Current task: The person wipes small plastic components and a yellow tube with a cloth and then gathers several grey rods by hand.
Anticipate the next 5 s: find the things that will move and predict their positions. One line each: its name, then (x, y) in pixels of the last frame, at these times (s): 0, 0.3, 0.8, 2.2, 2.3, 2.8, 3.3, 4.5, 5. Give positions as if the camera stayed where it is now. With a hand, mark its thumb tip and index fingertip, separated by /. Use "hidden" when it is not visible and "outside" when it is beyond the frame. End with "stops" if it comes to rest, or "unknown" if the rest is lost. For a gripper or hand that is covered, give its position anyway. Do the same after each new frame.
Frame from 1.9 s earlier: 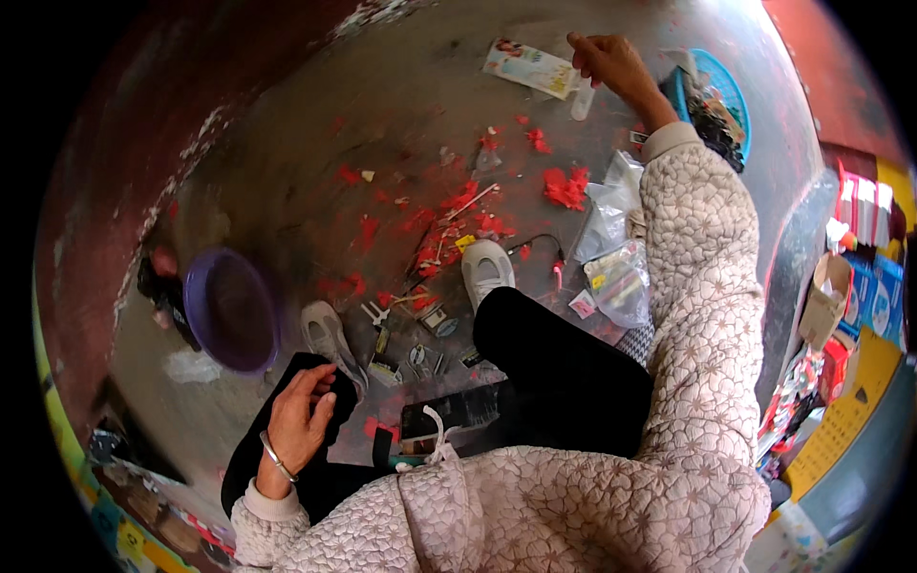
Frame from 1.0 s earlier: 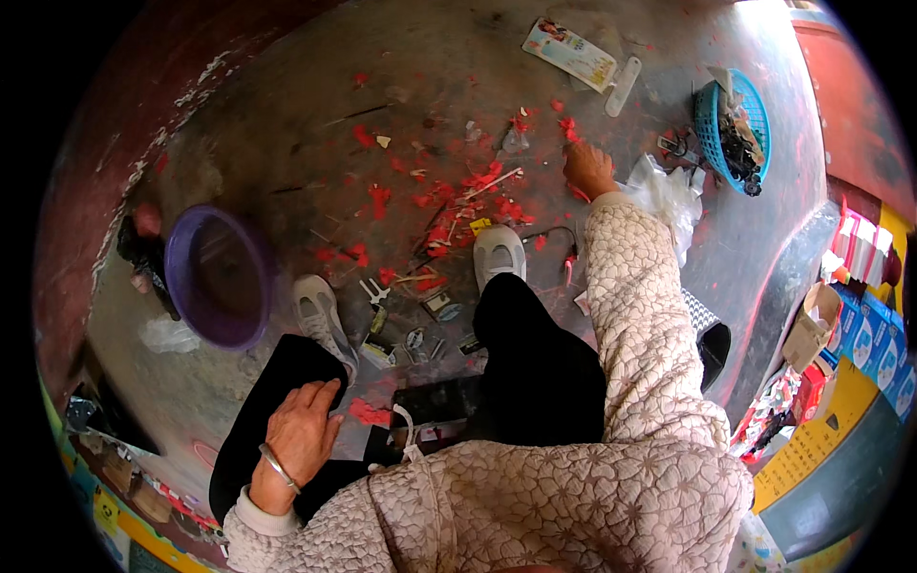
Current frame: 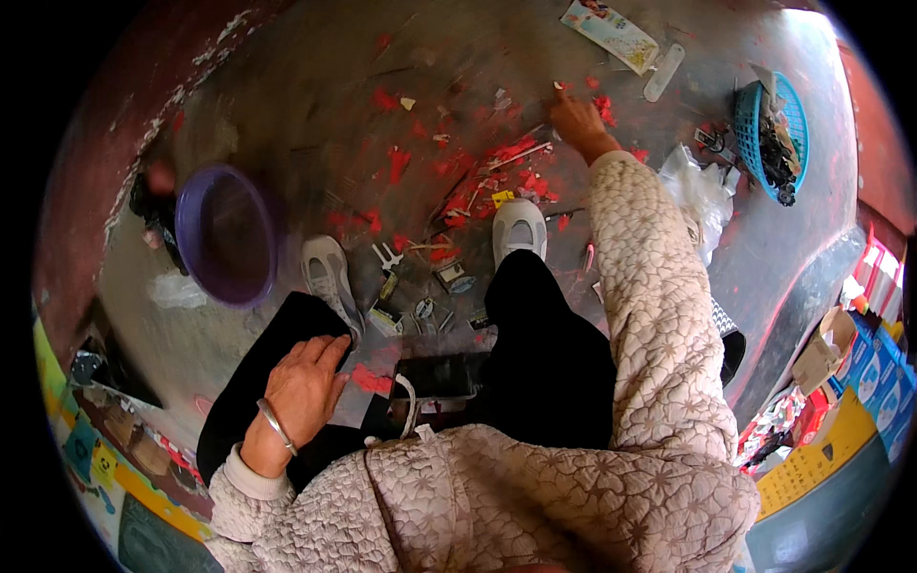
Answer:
bunch of grey pen refill rods: hidden hidden hidden (471, 94) (463, 114) (458, 155) (438, 218) (516, 90) (362, 136)
right hand: (558, 113)/(554, 109) (557, 117)/(549, 109) (513, 133)/(510, 124) (488, 130)/(487, 122) (484, 133)/(481, 124) (481, 169)/(484, 158) (464, 228)/(465, 214) (517, 111)/(510, 107) (425, 213)/(408, 205)

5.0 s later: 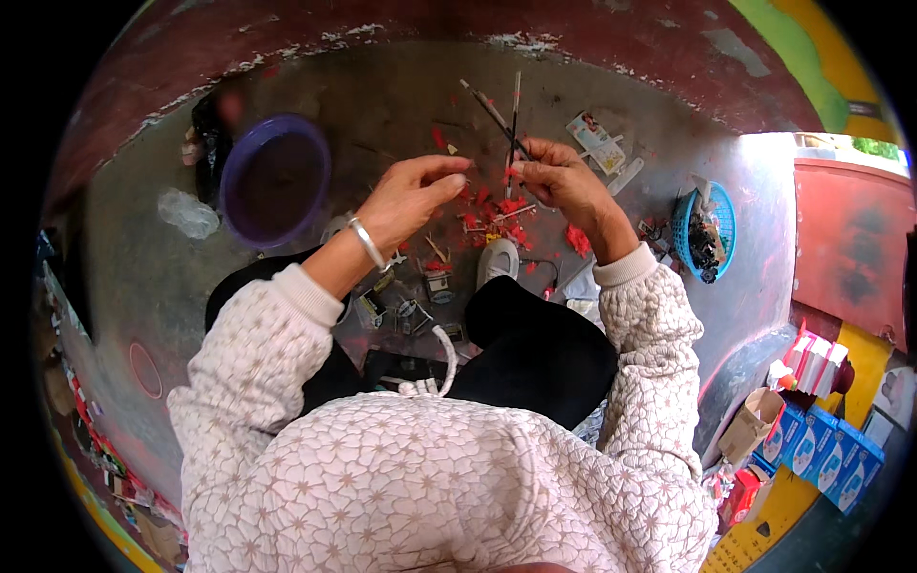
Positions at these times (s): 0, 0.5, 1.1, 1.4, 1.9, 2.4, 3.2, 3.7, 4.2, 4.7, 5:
bunch of grey pen refill rods: (504, 129) (460, 155) (477, 171) (476, 207) (480, 201) (478, 207) (488, 204) (516, 168) (464, 140) (426, 137) (401, 128)
left hand: (460, 185)/(463, 171) (467, 166)/(494, 181) (478, 180)/(486, 204) (485, 198)/(497, 222) (487, 209)/(500, 214) (485, 207)/(498, 213) (485, 212)/(501, 221) (457, 175)/(486, 186) (451, 163)/(482, 157) (431, 149)/(453, 148) (406, 136)/(422, 142)
right hand: (515, 167)/(505, 164) (467, 210)/(455, 235) (521, 149)/(504, 179) (524, 145)/(529, 172) (508, 163)/(511, 170) (524, 162)/(526, 176) (528, 149)/(528, 164) (578, 138)/(568, 143) (514, 164)/(519, 151) (437, 223)/(429, 185) (473, 197)/(463, 186)

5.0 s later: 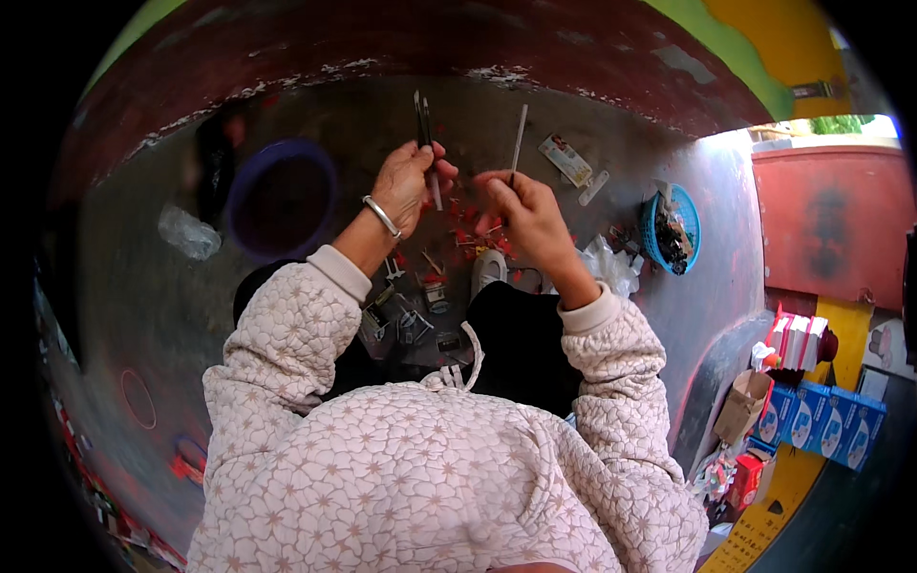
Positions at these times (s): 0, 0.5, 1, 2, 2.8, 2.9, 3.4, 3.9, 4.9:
bunch of grey pen refill rods: (427, 140) (456, 160) (486, 181) (460, 207) (397, 234) (388, 229) (399, 236) (402, 239) (407, 251)
grey pen refill rod: hidden hidden hidden hidden hidden hidden (367, 166) (367, 166) (434, 195)
left hand: (431, 147)/(443, 152) (470, 206)/(465, 211) (477, 196)/(483, 209) (464, 201)/(475, 204) (404, 243)/(412, 245) (393, 241)/(399, 242) (401, 248)/(407, 257) (402, 253)/(411, 262) (409, 262)/(415, 272)
right hand: (490, 188)/(479, 183) (500, 193)/(485, 220) (482, 185)/(470, 187) (487, 194)/(485, 168) (413, 265)/(407, 231) (412, 262)/(398, 231) (399, 172)/(400, 173) (389, 190)/(389, 186) (416, 213)/(413, 207)

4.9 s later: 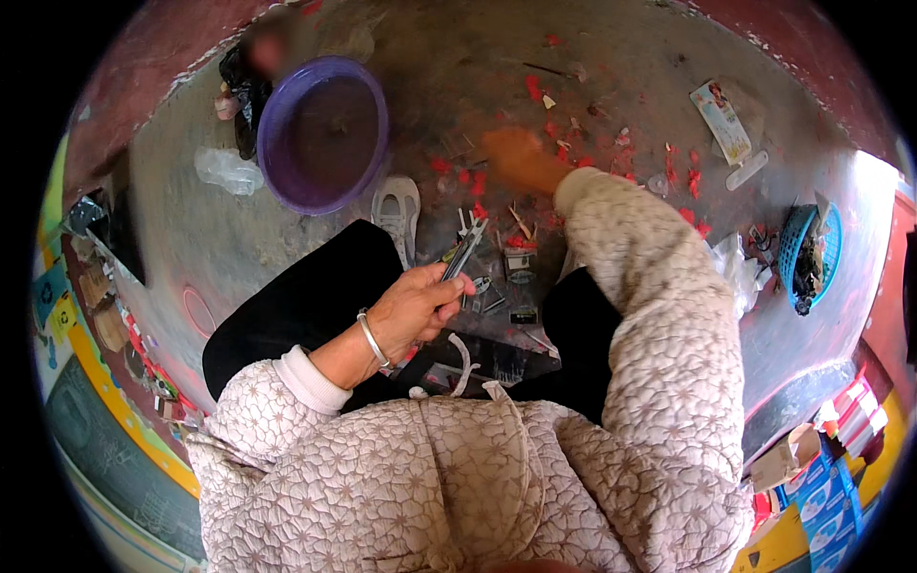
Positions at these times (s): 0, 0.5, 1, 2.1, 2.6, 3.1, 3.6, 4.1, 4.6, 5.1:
bunch of grey pen refill rods: (461, 258) (452, 234) (432, 221) (382, 197) (368, 193) (395, 201) (453, 194) (432, 215) (447, 191) (427, 189)
grey pen refill rod: (526, 146) (578, 185) (535, 159) hidden hidden hidden hidden hidden hidden hidden
grey pen refill rod: (545, 69) (545, 69) (545, 69) (545, 69) (545, 69) (545, 69) (545, 69) (545, 69) (534, 72) (543, 230)
grey pen refill rod: hidden hidden hidden hidden hidden (577, 192) (474, 228) hidden hidden hidden
left hand: (461, 279)/(469, 292) (460, 257)/(467, 264) (441, 221)/(456, 226) (389, 198)/(407, 198) (378, 193)/(395, 192) (408, 199)/(421, 201) (457, 224)/(467, 232) (440, 215)/(449, 228) (450, 216)/(465, 222) (439, 208)/(446, 224)
right hand: (502, 158)/(499, 147) (594, 183)/(592, 176) (573, 155)/(574, 151) (524, 176)/(527, 171) (511, 182)/(519, 178) (610, 178)/(607, 177) (497, 191)/(497, 202) (570, 108)/(578, 96) (555, 89)/(562, 78) (542, 200)/(539, 197)

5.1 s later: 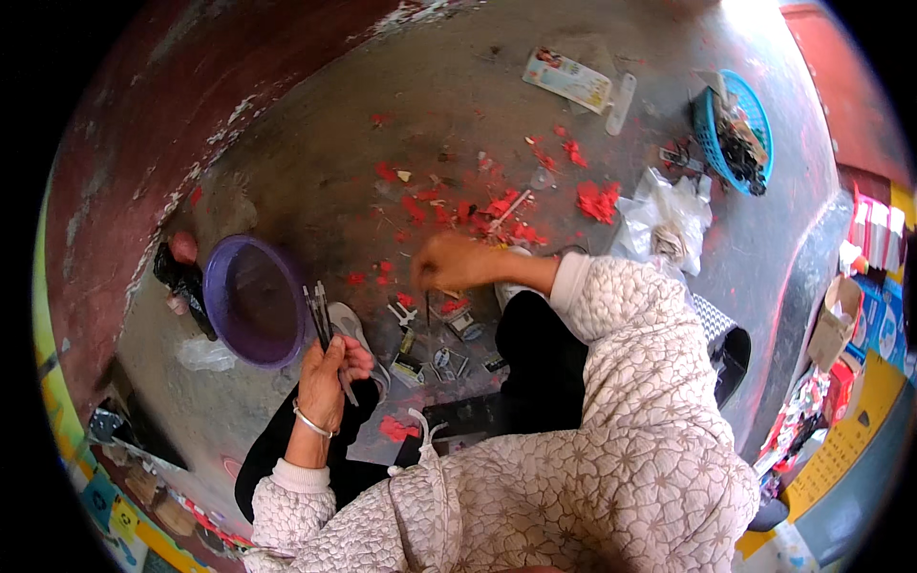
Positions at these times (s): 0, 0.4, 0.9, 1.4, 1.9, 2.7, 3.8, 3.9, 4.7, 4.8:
bunch of grey pen refill rods: (322, 327) (403, 339) (373, 318) (363, 324) (366, 322) (372, 326) hidden hidden (382, 328) (380, 327)
pink and white thin rod: (510, 209) (510, 209) (510, 209) (498, 170) (512, 169) (499, 178) (451, 221) (449, 236) (523, 206) (503, 195)
grey pen refill rod: (427, 305) (434, 341) hidden hidden hidden hidden hidden hidden hidden hidden
left hand: (337, 336)/(352, 343) (415, 355)/(427, 360) (380, 330)/(399, 334) (370, 338)/(387, 343) (373, 338)/(390, 343) (380, 340)/(396, 345) unknown
right hand: (422, 276)/(423, 272) (435, 296)/(428, 292) (554, 217)/(555, 214) (525, 186)/(522, 177) (525, 191)/(518, 193) (502, 205)/(503, 201) (467, 234)/(470, 227) (470, 239)/(473, 232) (538, 199)/(536, 202) (534, 181)/(529, 184)

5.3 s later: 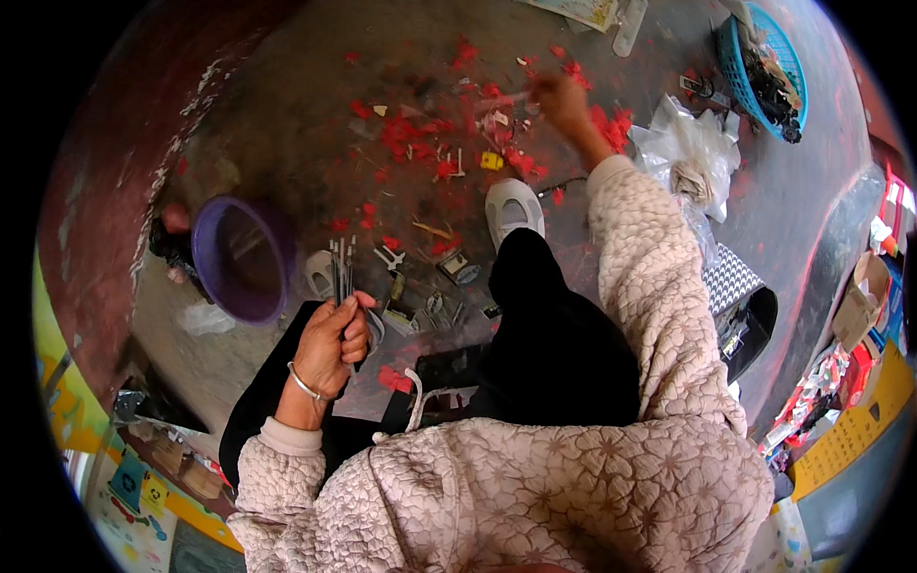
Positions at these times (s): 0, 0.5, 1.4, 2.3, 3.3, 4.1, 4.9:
bunch of grey pen refill rods: (342, 278) (321, 276) (300, 276) (328, 276) (329, 277) (324, 280) (313, 273)
pink and white thin rod: (503, 100) (493, 177) (359, 231) (362, 276) (348, 335) (344, 316) (337, 306)
crumpled red paper: (612, 126) (612, 126) (612, 126) (612, 126) (612, 126) (508, 99) (504, 102)
left hand: (350, 295)/(368, 302) (337, 290)/(352, 299) (314, 268)/(328, 264) (339, 266)/(356, 246) (337, 279)/(354, 277) (332, 283)/(348, 280) (330, 280)/(346, 275)
right hand: (535, 91)/(530, 88) (525, 149)/(516, 149) (403, 235)/(402, 244) (383, 303)/(392, 310) (512, 165)/(519, 163) (508, 146)/(505, 131) (475, 233)/(475, 230)

